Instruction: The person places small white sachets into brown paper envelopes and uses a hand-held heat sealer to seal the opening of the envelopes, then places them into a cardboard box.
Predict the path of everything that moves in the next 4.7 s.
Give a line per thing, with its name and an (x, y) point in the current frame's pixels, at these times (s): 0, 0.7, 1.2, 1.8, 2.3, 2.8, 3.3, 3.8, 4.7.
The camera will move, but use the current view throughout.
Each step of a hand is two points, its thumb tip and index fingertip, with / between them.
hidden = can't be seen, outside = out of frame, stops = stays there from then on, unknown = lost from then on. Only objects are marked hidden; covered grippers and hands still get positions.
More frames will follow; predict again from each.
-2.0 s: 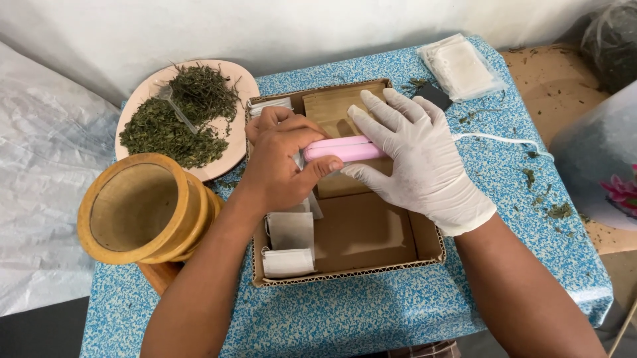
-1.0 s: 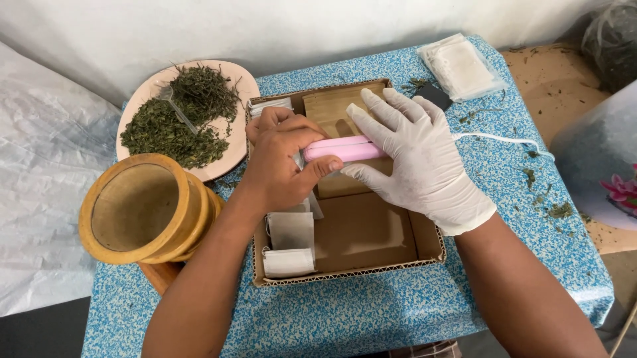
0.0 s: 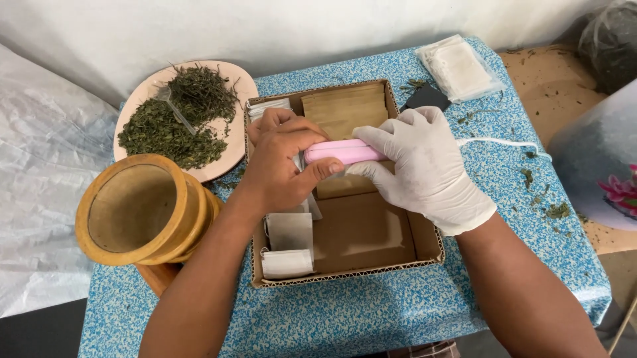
pink hand-held heat sealer: (372, 149) (377, 146) (446, 138) (519, 186) (513, 181) (536, 193) stops
brown paper envelope: hidden hidden (433, 179) (433, 179) (433, 179) (434, 176) (435, 173) (466, 84) (318, 128)
left hand: (341, 164)/(334, 154) (344, 169)/(337, 107) (408, 151)/(420, 90) (502, 173)/(519, 150) (446, 172)/(453, 140) (432, 178)/(450, 134) (438, 177)/(459, 144) (432, 129)/(464, 49) (348, 166)/(317, 86)
right hand: (362, 163)/(359, 136) (367, 164)/(361, 115) (437, 151)/(449, 100) (511, 193)/(544, 160) (483, 187)/(506, 161) (458, 195)/(464, 151) (478, 187)/(469, 150) (504, 127)/(511, 67) (347, 120)/(347, 68)

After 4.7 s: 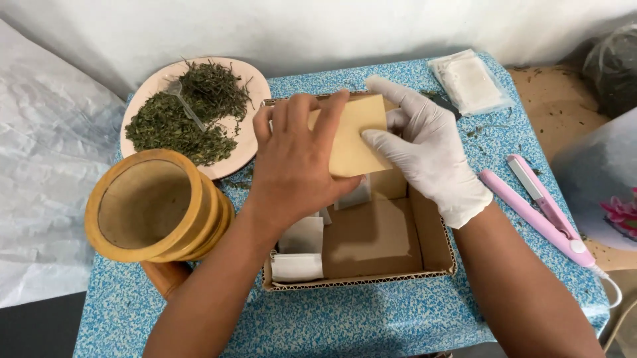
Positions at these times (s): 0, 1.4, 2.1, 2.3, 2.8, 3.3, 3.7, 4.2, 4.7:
brown paper envelope: (340, 137) (334, 142) (335, 146) (340, 150) (339, 156) (337, 155) (336, 148) (334, 143) (335, 141)
left hand: (366, 177)/(342, 96) (344, 169)/(357, 118) (341, 166)/(361, 140) (340, 173)/(349, 142) (336, 182)/(356, 139) (338, 181)/(356, 120) (344, 185)/(340, 109) (347, 181)/(327, 114) (349, 174)/(320, 102)
right hand: (370, 131)/(372, 79) (370, 144)/(369, 89) (366, 144)/(365, 95) (367, 144)/(359, 103) (366, 145)/(365, 92) (374, 167)/(366, 87) (364, 152)/(373, 80) (358, 146)/(364, 75) (348, 154)/(356, 74)

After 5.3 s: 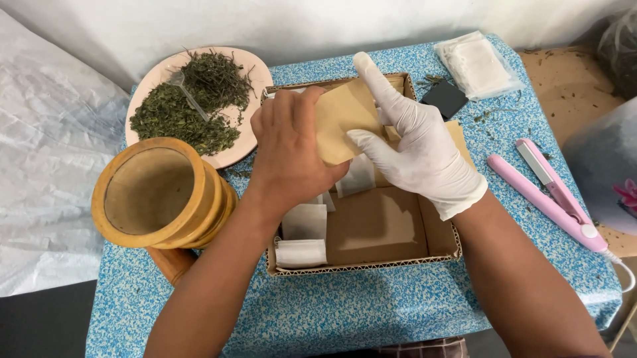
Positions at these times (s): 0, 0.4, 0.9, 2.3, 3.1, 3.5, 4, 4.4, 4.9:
brown paper envelope: (334, 125) (335, 127) (337, 125) (328, 126) (329, 129) (330, 131) (325, 123) (319, 120) (320, 117)
left hand: (353, 165)/(321, 96) (358, 163)/(328, 95) (357, 161)/(327, 83) (363, 160)/(326, 81) (363, 165)/(333, 87) (366, 168)/(331, 85) (355, 155)/(326, 80) (345, 148)/(312, 79) (354, 150)/(308, 72)
right hand: (358, 133)/(362, 60) (358, 138)/(354, 73) (363, 130)/(371, 57) (356, 142)/(368, 60) (363, 137)/(371, 55) (356, 144)/(363, 64) (359, 135)/(369, 59) (373, 120)/(367, 74) (354, 152)/(353, 88)

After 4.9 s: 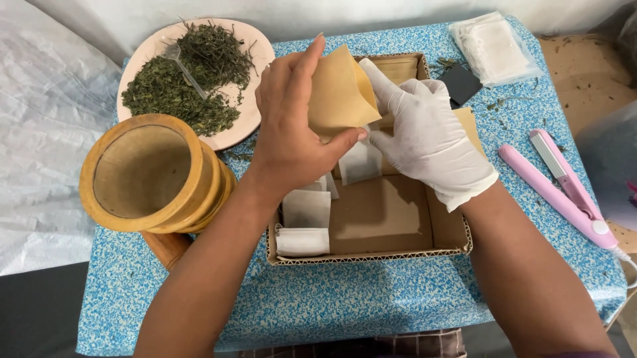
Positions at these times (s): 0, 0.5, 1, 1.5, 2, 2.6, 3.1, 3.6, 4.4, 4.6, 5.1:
brown paper envelope: (330, 95) (327, 88) (328, 102) (334, 112) (340, 120) (340, 117) (340, 117) (341, 114) (343, 117) stops
white sachet with string: (359, 156) (363, 138) (370, 114) (408, 99) (409, 88) (414, 84) (414, 85) (389, 125) (389, 133) stops
left hand: (365, 133)/(320, 44) (361, 128)/(313, 55) (361, 134)/(322, 52) (358, 147)/(339, 69) (367, 158)/(346, 74) (365, 156)/(344, 65) (365, 157)/(345, 58) (367, 153)/(341, 55) (366, 140)/(377, 91) (369, 145)/(373, 89) (365, 151)/(365, 100)
right hand: (363, 135)/(364, 66) (382, 119)/(357, 103) (391, 99)/(361, 98) (407, 73)/(417, 58) (409, 74)/(424, 52) (414, 72)/(428, 52) (415, 77)/(432, 52) (378, 92)/(376, 94) (367, 113)/(361, 114) (370, 104)/(373, 133) (369, 99)/(387, 132)

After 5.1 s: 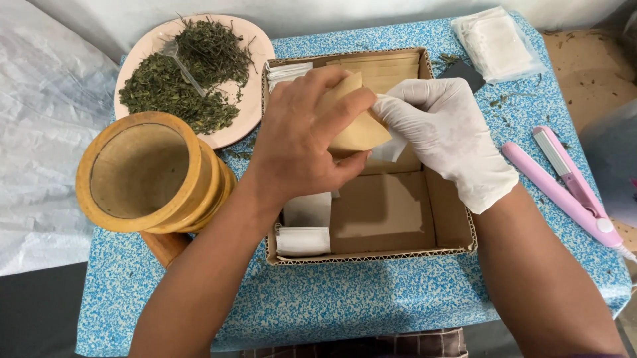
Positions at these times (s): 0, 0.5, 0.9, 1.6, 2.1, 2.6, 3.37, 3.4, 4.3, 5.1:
white sachet with string: (390, 130) (408, 83) (408, 84) (412, 85) (412, 87) (412, 86) (402, 75) (402, 76) (394, 68) (397, 92)
left hand: (367, 149)/(368, 97) (355, 149)/(358, 86) (355, 149)/(358, 85) (370, 169)/(368, 74) (370, 164)/(370, 77) (374, 169)/(368, 85) (376, 162)/(352, 65) (376, 162)/(351, 63) (366, 158)/(353, 58) (360, 160)/(363, 62)
right hand: (372, 97)/(390, 130) (426, 65)/(436, 48) (423, 64)/(439, 46) (405, 76)/(426, 50) (404, 106)/(415, 91) (390, 93)/(405, 42) (386, 96)/(422, 25) (384, 98)/(424, 22) (378, 107)/(425, 22) (379, 111)/(405, 33)

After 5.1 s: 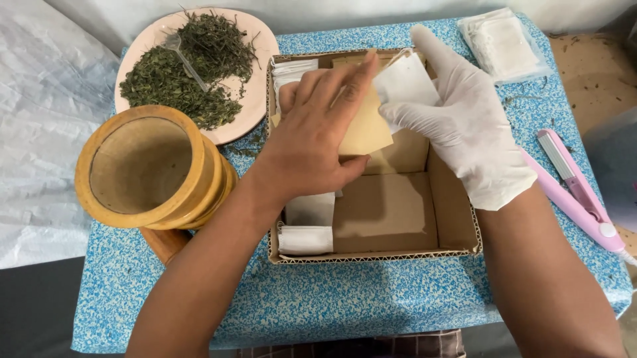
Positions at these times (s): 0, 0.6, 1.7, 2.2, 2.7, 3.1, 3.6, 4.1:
brown paper envelope: (354, 121) (360, 111) (360, 121) (363, 107) (364, 102) (366, 106) (364, 107) (367, 112)
left hand: (364, 159)/(372, 58) (374, 153)/(359, 56) (380, 161)/(363, 81) (375, 150)/(351, 77) (372, 144)/(353, 71) (372, 153)/(354, 77) (376, 154)/(352, 71) (390, 174)/(358, 67)
right hand: (385, 109)/(414, 30) (391, 112)/(408, 36) (375, 137)/(380, 46) (376, 124)/(410, 20) (376, 112)/(428, 7) (376, 115)/(405, 25) (379, 107)/(409, 23) (389, 103)/(422, 7)

